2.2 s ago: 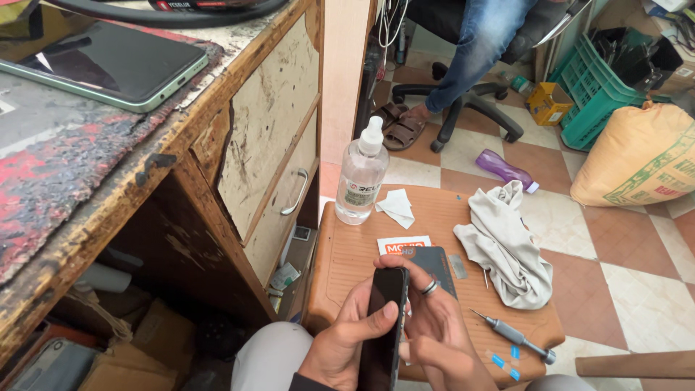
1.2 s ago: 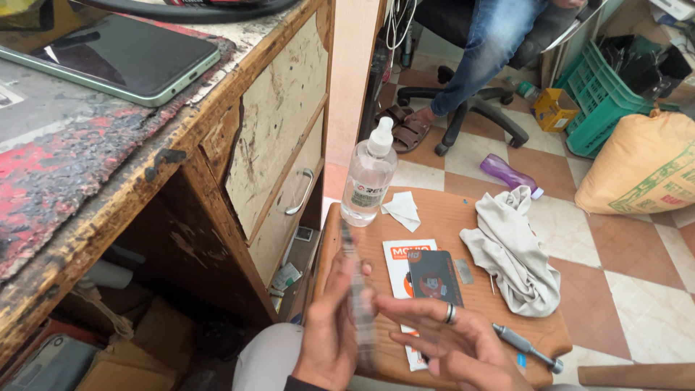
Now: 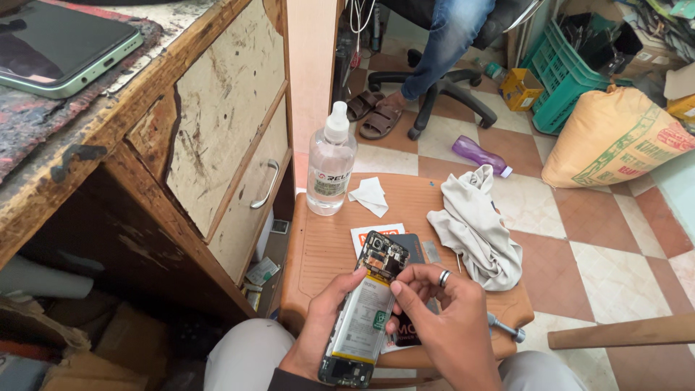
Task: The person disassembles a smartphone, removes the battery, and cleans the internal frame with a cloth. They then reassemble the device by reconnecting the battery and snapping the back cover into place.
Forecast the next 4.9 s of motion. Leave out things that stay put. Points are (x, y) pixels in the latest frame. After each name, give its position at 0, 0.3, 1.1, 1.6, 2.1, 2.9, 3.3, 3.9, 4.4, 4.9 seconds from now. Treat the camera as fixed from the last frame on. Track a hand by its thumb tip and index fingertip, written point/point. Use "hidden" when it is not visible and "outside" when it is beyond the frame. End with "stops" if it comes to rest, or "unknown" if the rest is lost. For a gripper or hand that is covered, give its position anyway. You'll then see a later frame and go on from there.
black smartphone with exposed battery: (364, 310) (338, 294) (306, 292) (306, 291) (309, 290) (328, 283) (343, 277) (350, 282) (356, 296) (370, 300)
thin metal pry tool: (431, 252) (431, 252) (431, 252) (431, 252) (431, 252) (431, 252) (432, 254) (423, 246) (412, 235) (412, 240)
left hand: (355, 268)/(393, 292) (313, 262)/(358, 242) (274, 271)/(301, 223) (273, 263)/(301, 228) (257, 258)/(298, 232) (335, 265)/(308, 229) (353, 261)/(311, 219) (367, 273)/(338, 223) (382, 280)/(358, 245) (393, 287)/(366, 243)
right hand: (395, 289)/(395, 287) (385, 313)/(387, 306) (360, 332)/(355, 315) (363, 338)/(356, 322) (437, 256)/(441, 246) (458, 320)/(444, 297) (446, 267)/(442, 242) (441, 253)/(452, 250) (425, 236)/(423, 234) (424, 244)/(419, 239)

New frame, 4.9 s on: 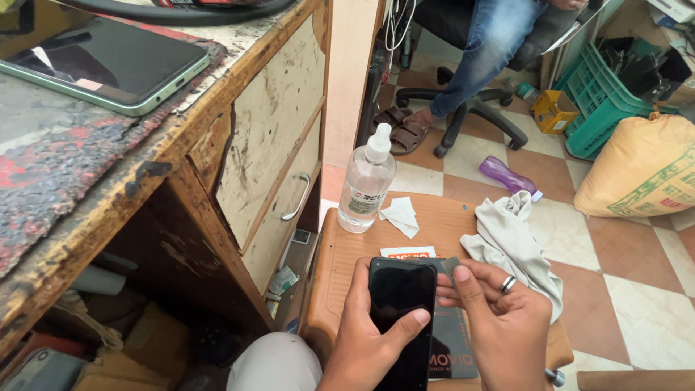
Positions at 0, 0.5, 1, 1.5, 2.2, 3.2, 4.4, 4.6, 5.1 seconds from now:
black smartphone with exposed battery: (401, 324) (399, 325) (399, 325) (405, 324) (388, 311) (394, 311) (380, 317) (376, 314) (379, 309)
thin metal pry tool: (450, 267) (444, 269) (443, 270) (449, 277) (439, 289) (443, 301) (425, 317) (419, 317) (419, 314)
left hand: (426, 313)/(398, 264) (425, 314)/(398, 265) (425, 314)/(395, 261) (433, 319)/(402, 272) (423, 318)/(377, 280) (406, 310)/(388, 302) (398, 312)/(364, 318) (391, 304)/(360, 315) (393, 291)/(365, 308)
right hand: (459, 270)/(453, 264) (453, 277)/(450, 267) (450, 278)/(450, 267) (455, 286)/(462, 273) (450, 300)/(450, 283) (457, 307)/(454, 289) (438, 314)/(441, 308) (433, 321)/(439, 317) (428, 317)/(434, 311)

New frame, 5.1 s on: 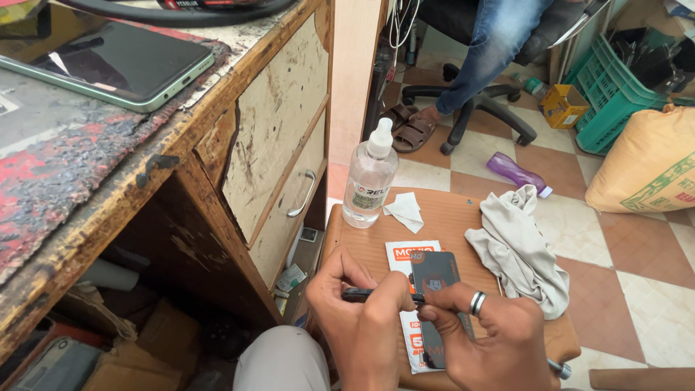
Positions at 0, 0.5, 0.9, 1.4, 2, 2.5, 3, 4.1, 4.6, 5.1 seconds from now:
black smartphone with exposed battery: (379, 296) (384, 284) (382, 285) (385, 281) (388, 282) (386, 281) (381, 276) (359, 277) (372, 290) (363, 291)
left hand: (392, 279)/(366, 296) (407, 285)/(376, 258) (405, 316)/(407, 273) (401, 312)/(412, 271) (425, 284)/(413, 271) (426, 284)/(413, 277) (422, 283)/(408, 275) (393, 277)/(370, 256) (392, 304)/(379, 284) (388, 296)/(368, 275)
right hand: (429, 305)/(434, 300) (427, 294)/(426, 282) (422, 296)/(420, 286) (418, 300)/(414, 298) (420, 322)/(418, 320) (407, 330)/(404, 322) (409, 323)/(412, 332) (398, 321)/(396, 321) (395, 331)/(396, 334) (391, 334)/(391, 335)

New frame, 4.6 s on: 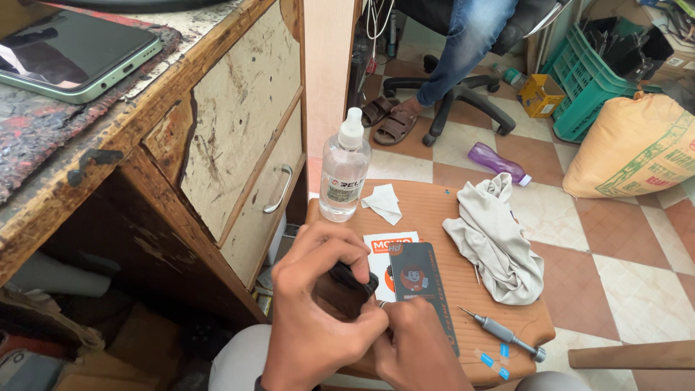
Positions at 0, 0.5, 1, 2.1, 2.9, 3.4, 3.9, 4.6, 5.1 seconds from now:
black smartphone with exposed battery: (346, 287) (337, 288) (327, 286) (330, 302) (339, 302) (335, 304) (341, 301) (383, 278) (388, 288)
thin metal pry tool: hidden hidden hidden (368, 323) (379, 323) (384, 325) (390, 320) hidden hidden
left hand: (368, 300)/(353, 280) (363, 292)/(341, 272) (352, 288)/(328, 262) (299, 309)/(297, 219) (281, 300)/(305, 217) (275, 301)/(299, 219) (292, 290)/(311, 216) (382, 305)/(314, 203) (312, 244)/(403, 241)
right hand: (377, 326)/(378, 328) (372, 329)/(373, 330) (372, 324)/(381, 327) (378, 328)/(377, 311) (393, 329)/(395, 313) (401, 331)/(401, 313) (403, 325)/(402, 308) (414, 302)/(410, 284) (429, 314)/(408, 298)

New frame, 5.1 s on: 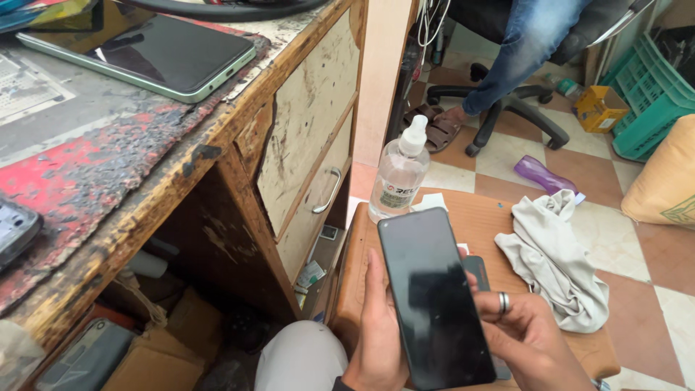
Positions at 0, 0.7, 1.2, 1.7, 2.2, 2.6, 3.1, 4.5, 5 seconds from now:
black smartphone with exposed battery: (437, 299) (442, 317) (491, 359) (498, 364) (507, 369) (511, 377) (515, 386) (522, 384) (524, 386)
thin metal pry tool: hidden (533, 300) (517, 292) (515, 302) (512, 311) (514, 322) (516, 336) (512, 324) (516, 329)
left hand: (367, 248)/(459, 254) (405, 262)/(476, 291) (467, 310)/(499, 324) (470, 320)/(475, 294) (476, 325)/(472, 306) (478, 336)/(476, 315) (489, 350)/(484, 329) (489, 339)/(489, 322) (491, 351)/(488, 334)
right hand: (477, 330)/(454, 311) (547, 306)/(546, 295) (531, 292)/(522, 281) (523, 304)/(518, 294) (519, 311)/(513, 310) (514, 319)/(513, 324) (518, 338)/(514, 338) (520, 333)/(521, 325) (520, 335)/(522, 331)

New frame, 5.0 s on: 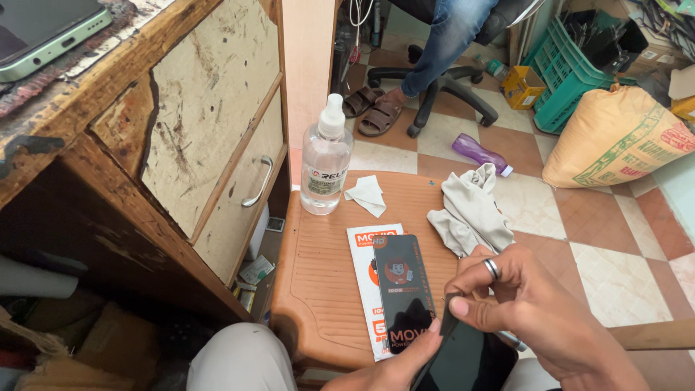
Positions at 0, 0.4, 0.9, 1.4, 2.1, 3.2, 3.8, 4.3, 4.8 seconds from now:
black smartphone with exposed battery: (463, 356) (451, 343) (429, 338) (388, 294) (325, 265) stops
thin metal pry tool: (451, 304) (442, 280) (432, 268) (420, 252) (375, 272) (377, 274) (375, 278) stops
left hand: (430, 328)/(430, 310) (417, 304)/(440, 296) (415, 283)/(438, 270) (406, 277)/(366, 262) (345, 253)/(310, 248) (340, 246)/(325, 252) stops
right hand: (455, 310)/(457, 305) (445, 297)/(444, 292) (422, 261)/(441, 251) (424, 262)/(432, 255) (378, 278)/(385, 269) (378, 279)/(386, 271) (377, 284)/(383, 276) (376, 286)/(380, 277) (374, 289)/(377, 281)

